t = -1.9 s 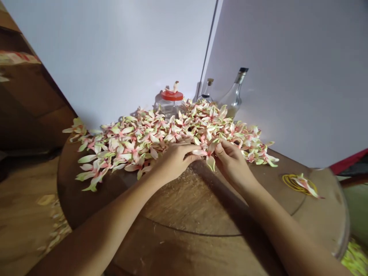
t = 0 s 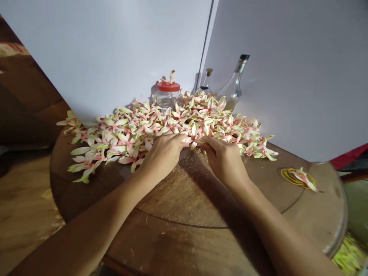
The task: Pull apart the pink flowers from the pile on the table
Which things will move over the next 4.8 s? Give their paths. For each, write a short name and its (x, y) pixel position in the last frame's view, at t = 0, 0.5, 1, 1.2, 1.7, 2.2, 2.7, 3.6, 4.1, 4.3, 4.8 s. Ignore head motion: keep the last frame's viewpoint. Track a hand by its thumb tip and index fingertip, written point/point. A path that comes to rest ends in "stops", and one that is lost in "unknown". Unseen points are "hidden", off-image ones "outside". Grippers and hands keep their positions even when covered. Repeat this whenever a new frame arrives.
pink and green flower stack: (193, 142) (192, 141) (203, 148) (204, 150) (211, 152) (197, 146) (190, 156) stops
left hand: (181, 143)/(190, 141) (178, 139)/(189, 143) (189, 147)/(196, 147) (191, 150)/(191, 154) (193, 149)/(199, 156) (195, 143)/(198, 136) (196, 150)/(195, 151) (199, 151)/(195, 150) (198, 150)/(195, 150) (197, 149)/(195, 150) (195, 148)/(195, 149)
right hand: (203, 144)/(197, 147) (201, 141)/(197, 146) (208, 141)/(201, 145) (210, 144)/(205, 148) (212, 138)/(214, 151) (206, 141)/(202, 147) (198, 147)/(196, 149) stops

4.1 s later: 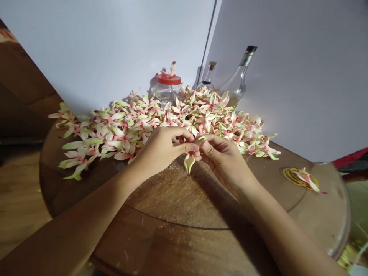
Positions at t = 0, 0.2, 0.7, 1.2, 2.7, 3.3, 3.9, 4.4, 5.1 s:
pink and green flower stack: (191, 154) (191, 154) (192, 153) (194, 149) (199, 152) (195, 157) (196, 161) (198, 158) (192, 155)
left hand: (200, 147)/(197, 148) (198, 147)/(196, 147) (197, 145)/(197, 146) (190, 142)/(192, 146) (194, 143)/(189, 145) (189, 150)/(193, 152) (188, 152)/(189, 158) (188, 149)/(188, 159) (189, 146)/(188, 154)
right hand: (201, 142)/(199, 148) (201, 142)/(199, 148) (201, 141)/(200, 147) (195, 145)/(198, 134) (202, 145)/(207, 138) (194, 150)/(201, 145) (194, 156)/(195, 145) (194, 151)/(198, 148) (193, 146)/(193, 153)

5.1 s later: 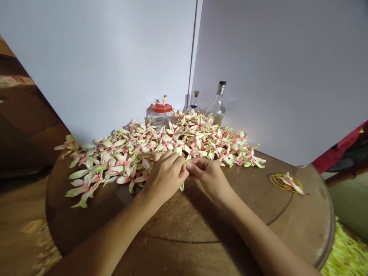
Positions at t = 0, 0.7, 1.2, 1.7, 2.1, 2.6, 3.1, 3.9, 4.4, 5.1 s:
pink and green flower stack: (185, 172) (187, 175) (191, 160) (193, 169) (193, 170) (193, 166) (195, 173) (202, 154) (203, 157) (190, 165)
left hand: (181, 164)/(182, 171) (180, 167)/(180, 176) (185, 159)/(185, 160) (188, 168)/(190, 166) (188, 166)/(188, 169) (187, 164)/(189, 162) (188, 169)/(199, 170) unknown
right hand: (185, 164)/(186, 170) (188, 168)/(186, 170) (198, 157)/(196, 161) (196, 161)/(196, 161) (194, 161)/(196, 161) (192, 167)/(192, 172) (192, 176)/(195, 176) (210, 150)/(211, 153) (206, 154)/(205, 159) (197, 159)/(197, 165)

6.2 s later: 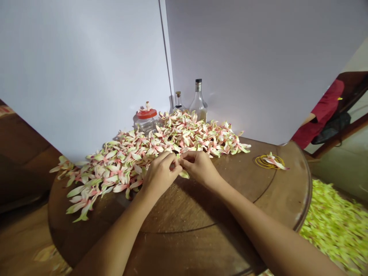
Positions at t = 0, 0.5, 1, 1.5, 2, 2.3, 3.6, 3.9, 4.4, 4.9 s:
pink and green flower stack: (181, 166) (183, 169) (184, 161) (181, 157) (172, 158) (170, 168) (178, 163) (176, 163) (174, 164) (173, 164)
left hand: (175, 163)/(174, 169) (174, 163)/(175, 169) (184, 167)/(185, 155) (178, 159)/(178, 158) (172, 152)/(170, 155) (163, 147)/(160, 158) (221, 242)/(241, 248) (174, 158)/(174, 154) (177, 162)/(175, 160) (175, 160)/(175, 162)
right hand: (179, 162)/(179, 166) (182, 163)/(184, 166) (186, 157)/(186, 158) (184, 150)/(182, 149) (174, 172)/(171, 157) (171, 173)/(188, 174) (180, 157)/(184, 163) (180, 160)/(182, 165) (177, 159)/(176, 158) (175, 160)/(174, 161)

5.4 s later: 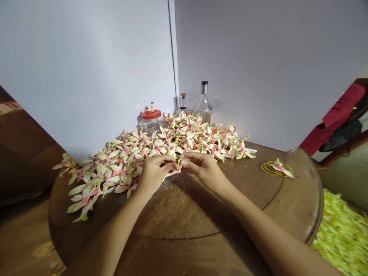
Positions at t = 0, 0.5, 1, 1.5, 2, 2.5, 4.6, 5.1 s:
pink and green flower stack: (177, 166) (177, 168) (179, 165) (178, 158) (192, 152) (183, 161) (194, 152) (189, 156)
pink and green flower: hidden hidden hidden (150, 152) outside hidden hidden hidden
left hand: (179, 163)/(178, 165) (180, 165)/(179, 163) (179, 165)/(181, 164) (146, 147)/(143, 153) outside/(232, 248) outside/(259, 258) unknown
right hand: (179, 163)/(177, 163) (180, 163)/(179, 164) (178, 165)/(178, 164) (186, 155)/(190, 152) (201, 145)/(201, 145) (190, 154)/(189, 153) (201, 145)/(205, 146) (195, 149)/(199, 149)

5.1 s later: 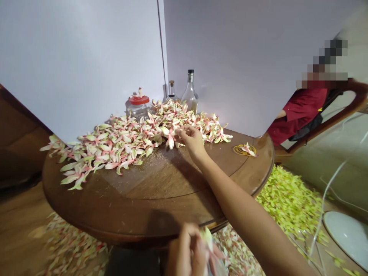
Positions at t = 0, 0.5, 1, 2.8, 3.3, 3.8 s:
pink and green flower stack: (171, 136) (171, 135) (173, 134) (180, 132) (172, 137) (168, 137)
pink and green flower: (212, 251) (167, 168) (174, 159) hidden hidden hidden
left hand: (202, 233)/(206, 243) (168, 159)/(169, 160) (174, 156)/(177, 149) (167, 143)/(172, 145) unknown
right hand: (176, 129)/(181, 130) (176, 128)/(180, 130) (178, 127)/(182, 130) (185, 122)/(188, 123) (177, 130)/(178, 132) (174, 133)/(175, 134)

